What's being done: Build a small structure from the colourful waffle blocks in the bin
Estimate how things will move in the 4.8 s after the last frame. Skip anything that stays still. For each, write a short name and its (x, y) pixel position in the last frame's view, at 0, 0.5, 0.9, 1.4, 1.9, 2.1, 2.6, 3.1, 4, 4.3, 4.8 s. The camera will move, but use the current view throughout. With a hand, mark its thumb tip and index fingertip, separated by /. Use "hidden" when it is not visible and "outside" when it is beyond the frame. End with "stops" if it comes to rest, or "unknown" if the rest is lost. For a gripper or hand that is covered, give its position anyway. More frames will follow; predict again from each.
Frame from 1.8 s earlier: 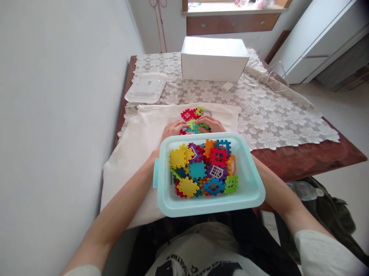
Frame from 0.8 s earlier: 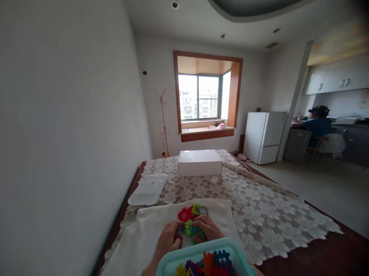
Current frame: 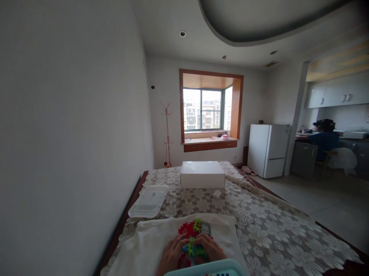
bunch of blue, teal and green waffle blocks: (196, 250) (198, 254) (200, 254) (210, 234) (230, 266) outside outside stops
left hand: (188, 263)/(195, 247) (192, 268)/(197, 249) (189, 268)/(196, 255) (188, 263)/(193, 253) (192, 255)/(194, 250) (193, 255)/(194, 250) (195, 252)/(194, 243) (201, 267)/(205, 253) (189, 237)/(187, 246) (188, 240)/(186, 239) (200, 269)/(203, 253)
right hand: (195, 266)/(193, 249) (194, 270)/(194, 251) (196, 269)/(196, 253) (209, 231)/(209, 227) (228, 259)/(222, 249) outside/(222, 273) (206, 257)/(203, 232) (205, 253)/(201, 241) (205, 254)/(201, 236) (208, 249)/(204, 238) (208, 235)/(216, 241)

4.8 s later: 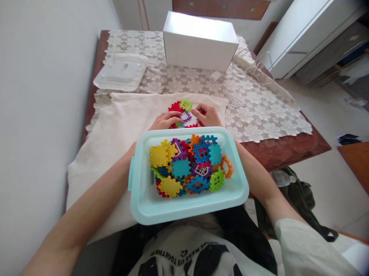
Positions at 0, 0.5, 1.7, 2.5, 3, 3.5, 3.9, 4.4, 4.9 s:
orange, lime and red waffle block assembly: hidden hidden (172, 119) (181, 145) (181, 143) (181, 130) (180, 128) (178, 123) (181, 126)
orange waffle block with white window: hidden (207, 122) (216, 187) stops
red and grey window waffle blocks: hidden hidden (199, 142) (202, 151) stops
left hand: (179, 132)/(182, 123) (176, 127)/(181, 122) (175, 122)/(171, 118) (188, 145)/(187, 138) (190, 138)/(183, 136) (187, 119)/(178, 125) (186, 122)/(179, 120) (179, 116)/(180, 110) (178, 120)/(189, 113)
right hand: (190, 110)/(197, 116) (200, 120)/(193, 112) (216, 123)/(201, 119) (186, 121)/(185, 110) (185, 123)/(185, 109) (187, 122)/(188, 115) stops

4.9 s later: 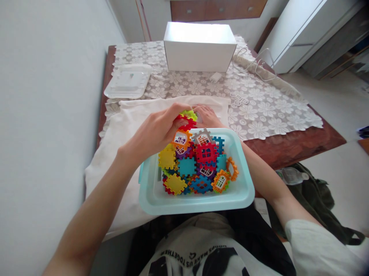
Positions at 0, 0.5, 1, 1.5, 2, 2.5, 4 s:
orange, lime and red waffle block assembly: (184, 126) (184, 123) (182, 123) (183, 121) (181, 121) (180, 120) (160, 100)
left hand: (181, 120)/(191, 113) (182, 118)/(189, 109) (182, 118)/(190, 104) (184, 122)/(190, 105) (182, 120)/(189, 108) (183, 120)/(186, 105) (167, 100)/(161, 94)
right hand: (191, 122)/(192, 115) (191, 123)/(192, 115) (191, 122)/(191, 115) (191, 123)/(191, 114) (191, 123)/(192, 115) (191, 123)/(192, 115) (193, 115)/(191, 115)

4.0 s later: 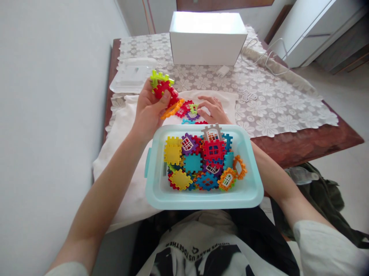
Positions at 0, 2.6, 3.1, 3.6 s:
orange, lime and red waffle block assembly: (165, 94) hidden (188, 113) (188, 113)

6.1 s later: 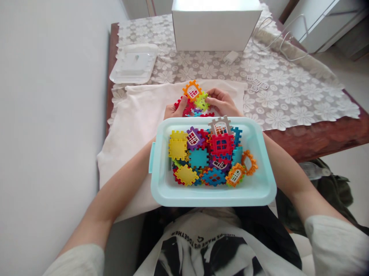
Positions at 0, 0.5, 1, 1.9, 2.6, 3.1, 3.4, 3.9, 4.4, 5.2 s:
orange, lime and red waffle block assembly: (193, 98) (195, 98) (194, 98) (193, 100) (194, 103) (192, 101) (192, 102) (191, 103) (186, 99) (188, 102)
right hand: (203, 100)/(205, 96) (204, 101)/(209, 97) (203, 101)/(206, 97) (200, 103)/(203, 102) (199, 104)/(201, 106) (198, 109)/(193, 106) (197, 110)/(193, 108) (197, 114)/(193, 109) (204, 95)/(204, 98) (201, 112)/(199, 99)

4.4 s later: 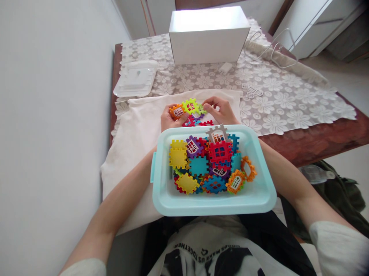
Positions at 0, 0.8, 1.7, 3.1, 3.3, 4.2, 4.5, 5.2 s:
left hand: (192, 113)/(179, 107) (195, 117)/(182, 109) (191, 112)/(180, 107) (194, 117)/(182, 106) (193, 115)/(182, 107) (197, 120)/(183, 107) (196, 121)/(184, 108) (187, 110)/(179, 106)
right hand: (202, 105)/(202, 107) (200, 121)/(197, 108) (200, 108)/(205, 107) (196, 114)/(196, 109) (198, 111)/(197, 108) (204, 105)/(206, 104) (201, 107)/(201, 104) (197, 111)/(196, 111)

